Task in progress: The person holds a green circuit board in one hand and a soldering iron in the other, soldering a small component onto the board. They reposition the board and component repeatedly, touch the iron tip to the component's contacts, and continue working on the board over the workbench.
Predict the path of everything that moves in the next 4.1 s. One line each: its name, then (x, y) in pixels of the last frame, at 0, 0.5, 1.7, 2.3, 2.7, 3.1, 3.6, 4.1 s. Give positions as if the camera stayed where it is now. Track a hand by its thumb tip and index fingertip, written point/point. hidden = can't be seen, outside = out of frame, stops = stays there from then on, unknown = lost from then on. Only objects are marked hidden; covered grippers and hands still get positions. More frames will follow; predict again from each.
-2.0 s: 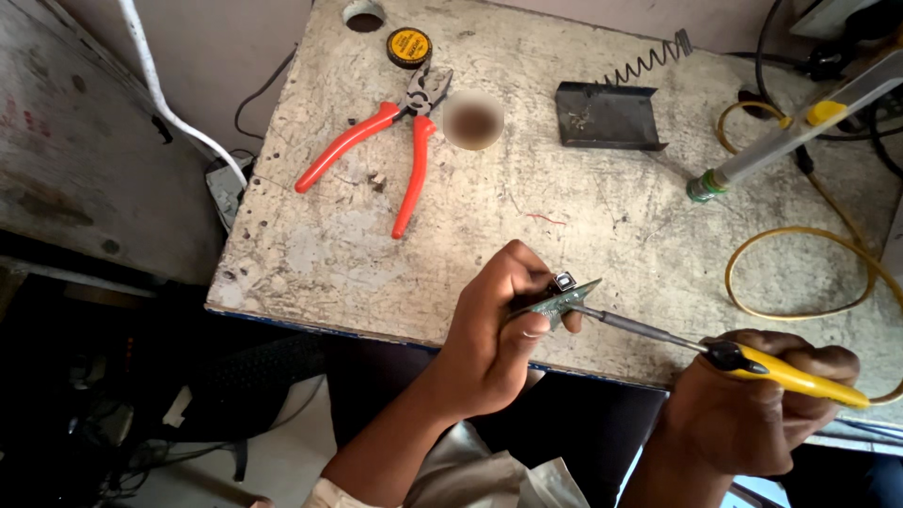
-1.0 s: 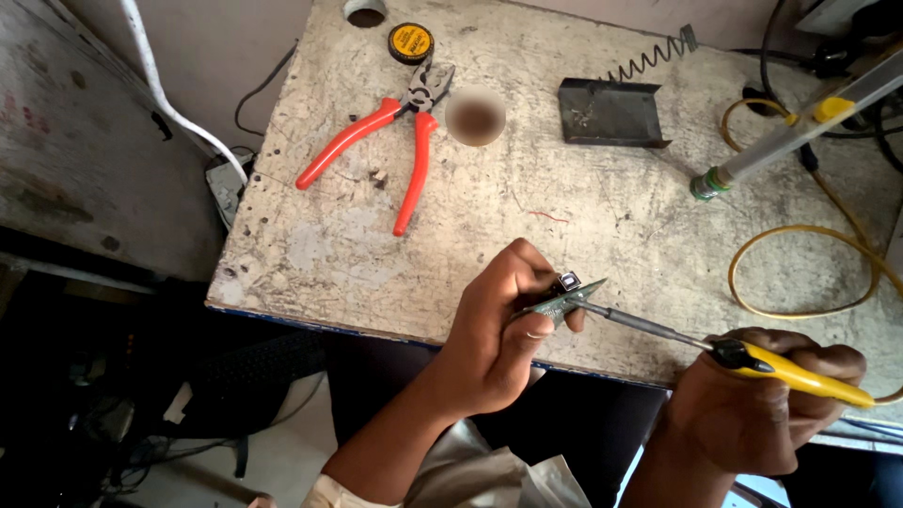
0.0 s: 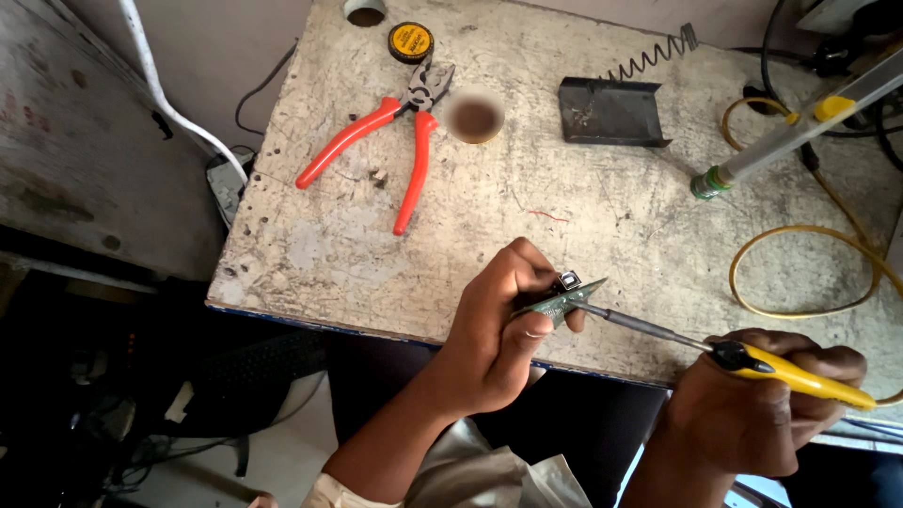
green circuit board: (560, 302) (561, 299) (561, 295) (574, 340) (591, 380) (599, 385) (616, 374) (604, 332)
yellow soldering iron: (734, 356) (734, 355) (731, 351) (806, 342) (806, 327) (786, 307) (731, 304) (745, 296)
left hand: (545, 321)/(541, 305) (545, 321)/(545, 302) (537, 315)/(547, 292) (599, 399)/(570, 317) (593, 397)/(604, 352) (592, 399)/(620, 360) (619, 398)/(630, 354) (606, 383)/(647, 351)
right hand: (781, 379)/(813, 360) (784, 380)/(821, 359) (782, 379)/(812, 360) (825, 391)/(839, 377) (815, 376)/(839, 376) (784, 427)/(792, 391) (583, 416)/(709, 373) (587, 398)/(731, 386)

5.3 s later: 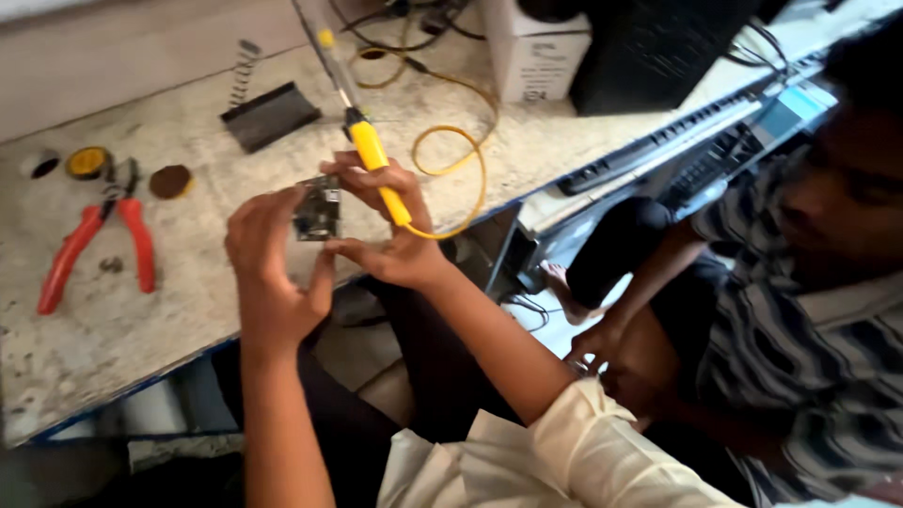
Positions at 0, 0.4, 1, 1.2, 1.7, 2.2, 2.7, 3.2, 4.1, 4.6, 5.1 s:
green circuit board: (316, 209) (319, 222) (285, 213) (251, 218) (232, 224) (218, 232) (183, 229) (171, 247) hidden hidden hidden
yellow soldering iron: (356, 123) (360, 117) (358, 110) (365, 115) (334, 156) (316, 137) (303, 146) (312, 144) (595, 257) (634, 288) (410, 175)
left hand: (331, 249)/(300, 195) (337, 244)/(304, 192) (326, 244)/(272, 194) (311, 234)/(239, 197) (295, 221)/(207, 169) (286, 229)/(177, 172) (249, 215)/(119, 179) (242, 240)/(113, 233) (452, 182)/(527, 205) (532, 221)/(594, 227) (331, 193)/(305, 160)
right hand: (328, 249)/(358, 179) (332, 251)/(363, 173) (351, 217)/(360, 163) (361, 212)/(362, 161) (331, 209)/(325, 195) (309, 215)/(301, 181) (310, 203)/(287, 179) (309, 210)/(285, 172) (455, 238)/(493, 246) (546, 228)/(587, 243) (382, 204)/(406, 203)

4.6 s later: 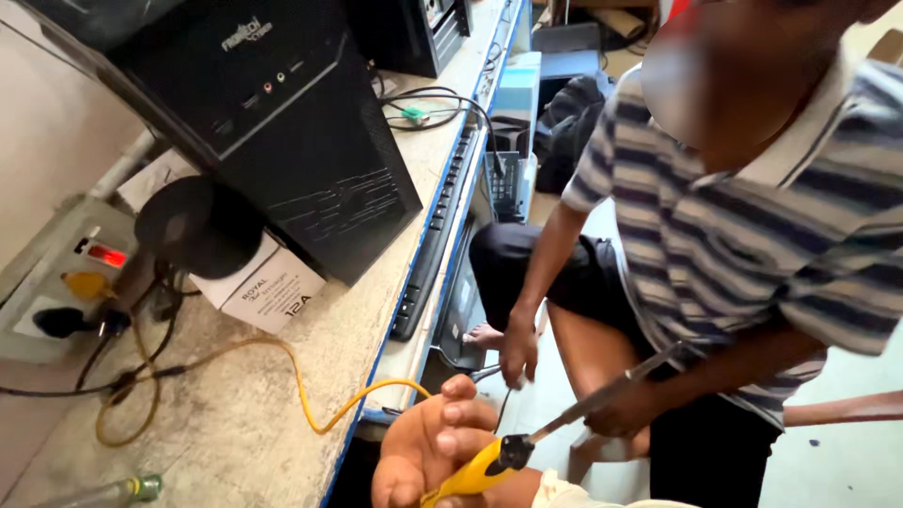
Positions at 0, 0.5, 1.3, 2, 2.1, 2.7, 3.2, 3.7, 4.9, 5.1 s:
yellow soldering iron: (514, 450) outside outside outside outside outside outside outside outside outside
left hand: (377, 475)/(440, 402) outside outside outside outside outside outside outside unknown
right hand: (393, 473)/(440, 451) outside (228, 472)/(222, 444) outside outside (219, 506)/(203, 497) outside/(209, 505) outside outside outside

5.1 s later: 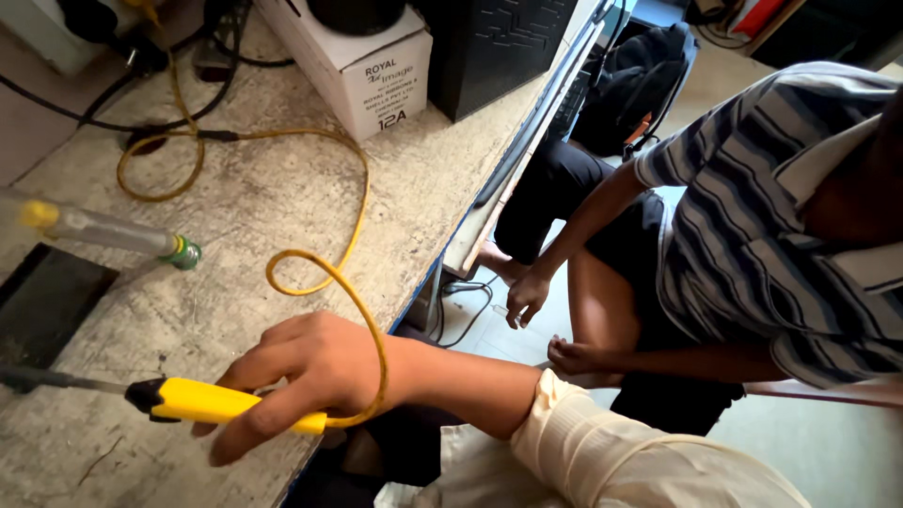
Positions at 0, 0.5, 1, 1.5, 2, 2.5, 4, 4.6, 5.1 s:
green circuit board: hidden hidden hidden (279, 495) (239, 497) (237, 489) (254, 457) (198, 487) (199, 487)
yellow soldering iron: (150, 397) (150, 420) (141, 410) (196, 380) (203, 370) (197, 383) (217, 362) (220, 375) (222, 388)
right hand: (268, 446)/(228, 460) (271, 453)/(245, 456) (257, 475)/(243, 451) (254, 443)/(281, 412) (258, 413)/(279, 402) (258, 414)/(272, 408) (284, 394)/(290, 388) (274, 414)/(291, 397) (275, 437)/(290, 407)

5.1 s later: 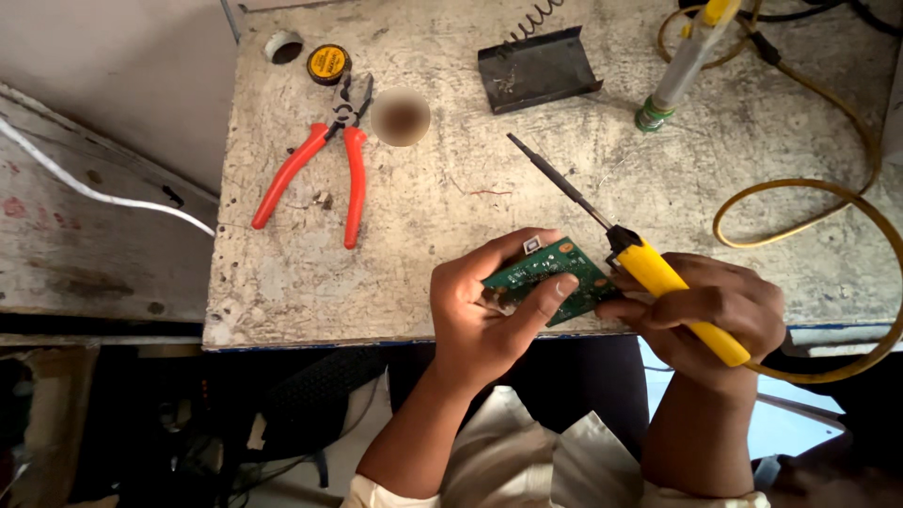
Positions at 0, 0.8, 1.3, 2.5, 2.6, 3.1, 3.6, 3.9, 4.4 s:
green circuit board: (547, 282) (539, 284) (508, 252) (464, 242) stops
yellow soldering iron: (624, 243) (725, 225) (789, 189) (698, 182) (656, 198) (623, 204) (621, 197) stops
left hand: (567, 284)/(552, 237) (561, 303)/(551, 291) (483, 276)/(497, 248) (477, 245)/(455, 228) (476, 246)/(454, 228) (474, 248)/(453, 228) stops
right hand: (610, 309)/(652, 306) (742, 300)/(784, 264) (807, 249)/(841, 228) (717, 230)/(730, 207) (688, 241)/(689, 217) (651, 250)/(648, 218) (658, 247)/(645, 209) stops

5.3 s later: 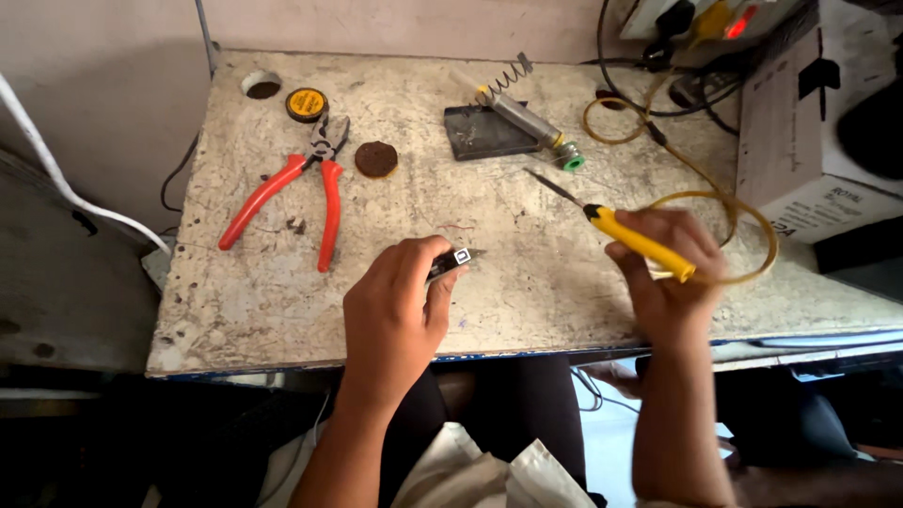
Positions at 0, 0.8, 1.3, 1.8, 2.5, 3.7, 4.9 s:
green circuit board: (451, 262) (448, 101) (363, 53) stops
yellow soldering iron: (595, 214) (632, 60) (632, 28) (593, 59) (579, 90) (569, 91) (518, 132)
small green cap: (570, 159) (570, 159) (570, 159) (576, 150) (576, 199) (578, 203) hidden
left hand: (459, 270)/(442, 248) (465, 107)/(450, 93) (376, 39)/(347, 23) (383, 42)/(359, 25) (387, 40)/(357, 25) (389, 43)/(364, 23) (385, 38)/(355, 22)
right hand: (612, 241)/(626, 218) (659, 58)/(656, 48) (584, 162)/(616, 72) (584, 165)/(587, 97) (584, 188)/(577, 121) (560, 188)/(558, 148) (540, 207)/(515, 184)

